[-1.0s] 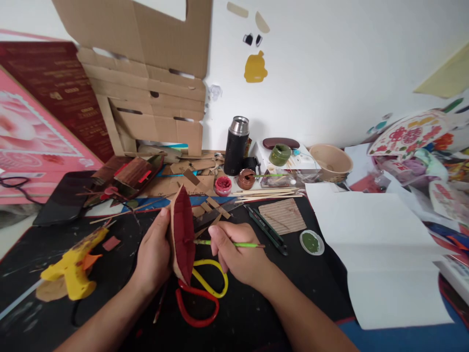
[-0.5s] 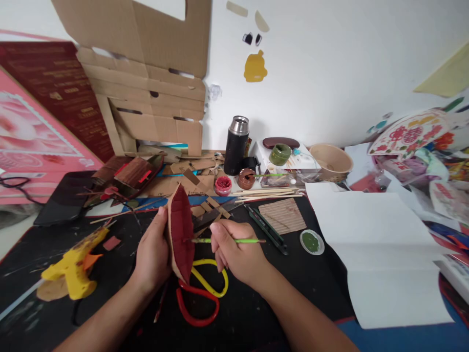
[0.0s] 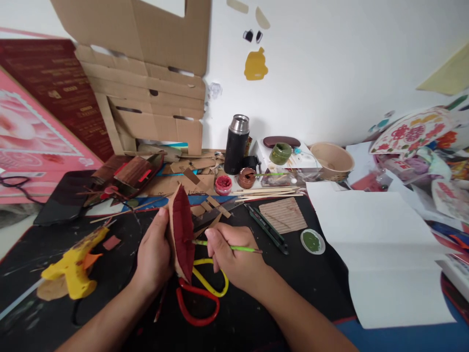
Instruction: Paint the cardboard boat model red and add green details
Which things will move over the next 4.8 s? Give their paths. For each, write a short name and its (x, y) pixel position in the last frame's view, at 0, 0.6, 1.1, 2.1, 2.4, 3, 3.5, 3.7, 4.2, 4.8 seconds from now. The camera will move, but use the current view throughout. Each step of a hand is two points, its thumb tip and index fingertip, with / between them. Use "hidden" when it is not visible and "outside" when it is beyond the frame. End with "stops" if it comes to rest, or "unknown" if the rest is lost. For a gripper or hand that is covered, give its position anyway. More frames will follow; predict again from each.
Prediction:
red cardboard boat model: (182, 233) (180, 235) (181, 236) (180, 235) (179, 235) (185, 242) (190, 248) (191, 249) (180, 234) (180, 232)
green-handled paintbrush: (226, 246) (222, 241) (221, 250) (224, 254) (225, 254) (226, 259) (239, 233) (247, 226) (228, 252) (233, 240)
left hand: (170, 204)/(180, 214) (167, 208)/(188, 210) (171, 205)/(189, 209) unknown
right hand: (206, 228)/(212, 256) (216, 219)/(216, 249) (204, 231)/(209, 261) (208, 235)/(211, 264) (209, 236)/(210, 265) (211, 234)/(216, 266) (232, 210)/(225, 232) (242, 207)/(231, 225) (220, 229)/(222, 252) (225, 219)/(223, 239)

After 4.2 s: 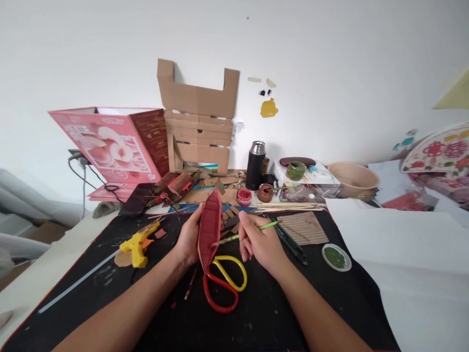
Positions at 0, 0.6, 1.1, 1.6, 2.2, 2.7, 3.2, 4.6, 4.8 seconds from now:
red cardboard boat model: (210, 229) (210, 226) (208, 224) (203, 218) (202, 219) (200, 218) stops
left hand: (206, 204)/(219, 210) (204, 204)/(216, 210) (201, 198)/(209, 209) (189, 196)/(200, 198) (187, 196)/(197, 200) (184, 196)/(195, 202) stops
right hand: (241, 210)/(242, 238) (245, 205)/(243, 230) (234, 216)/(236, 241) (241, 213)/(240, 238) (232, 220)/(237, 248) (238, 215)/(241, 242) (240, 212)/(242, 241) (239, 212)/(242, 242) (244, 208)/(244, 238)

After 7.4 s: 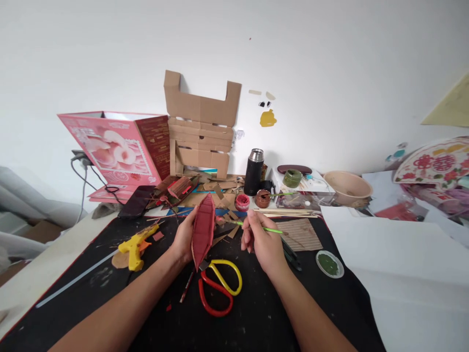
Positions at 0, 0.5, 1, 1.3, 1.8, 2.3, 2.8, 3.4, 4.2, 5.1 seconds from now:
red cardboard boat model: (203, 230) (204, 228) (204, 226) (193, 209) (184, 198) (190, 198) (188, 195) (195, 199) (192, 197) (213, 199)
green-handled paintbrush: (254, 227) (250, 230) (252, 229) (265, 224) (270, 221) (268, 221) (267, 221) (267, 223) (259, 225) (258, 221)
right hand: (248, 208)/(244, 228) (247, 209)/(243, 233) (251, 207)/(244, 232) (262, 201)/(252, 224) (270, 199)/(257, 221) (269, 198)/(256, 222) (267, 200)/(254, 222) (265, 201)/(252, 223) (255, 205)/(247, 227) (256, 204)/(249, 221)

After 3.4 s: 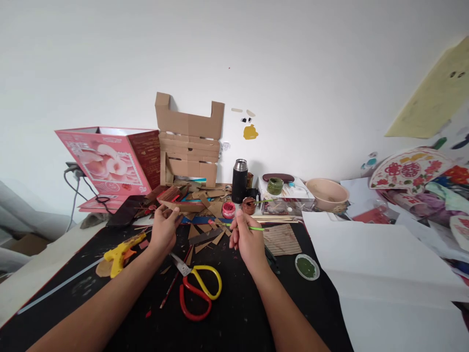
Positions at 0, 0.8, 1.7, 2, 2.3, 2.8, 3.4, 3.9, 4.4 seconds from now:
red cardboard boat model: (182, 207) (179, 205) (198, 207) (195, 205) (200, 209) (194, 206) (193, 204) (194, 206) (207, 225)
green-handled paintbrush: (243, 227) (236, 230) (237, 226) (236, 227) (236, 226) (234, 227) (237, 222) (238, 217) (259, 196)
left hand: (180, 204)/(172, 204) (166, 204)/(160, 212) (174, 206)/(179, 209) (173, 207)/(176, 212) (181, 211)/(183, 212) (174, 208)/(176, 213) (171, 209)/(170, 215) (172, 213)/(169, 213) (190, 217)/(194, 216)
right hand: (239, 207)/(232, 228) (231, 211)/(227, 232) (234, 210)/(230, 226) (233, 209)/(231, 230) (233, 209)/(231, 228) (230, 211)/(229, 229) (238, 206)/(234, 223) (235, 202)/(235, 218) (255, 179)/(254, 196)

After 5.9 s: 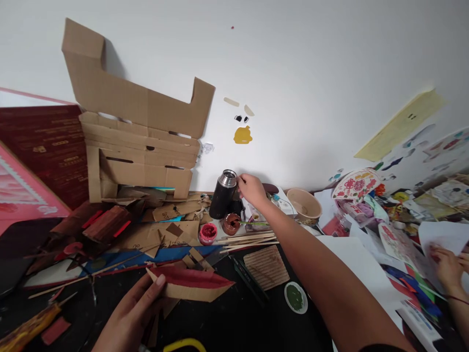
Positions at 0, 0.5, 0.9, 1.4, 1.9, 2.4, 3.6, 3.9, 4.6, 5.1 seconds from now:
left hand: (167, 275)/(170, 265) (170, 278)/(170, 269) (174, 277)/(176, 267) (174, 278)/(176, 267) (178, 286)/(177, 268) (180, 286)/(177, 267) (178, 278)/(178, 266) stops

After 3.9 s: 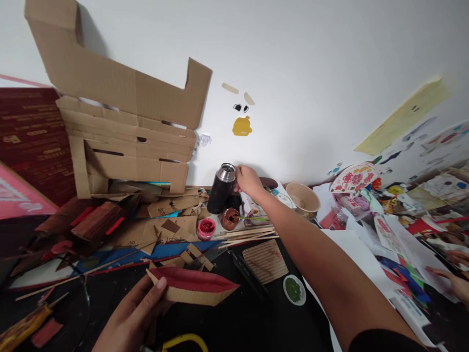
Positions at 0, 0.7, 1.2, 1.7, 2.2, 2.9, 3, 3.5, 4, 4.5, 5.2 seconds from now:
right hand: (232, 168)/(230, 178) (231, 169)/(230, 178) (230, 170)/(230, 181) (232, 169)/(230, 179) (228, 177)/(230, 183) (256, 157)/(255, 172) (258, 157)/(257, 172) (243, 166)/(242, 176) (225, 178)/(228, 182) (229, 170)/(231, 179) (231, 175)/(231, 182)

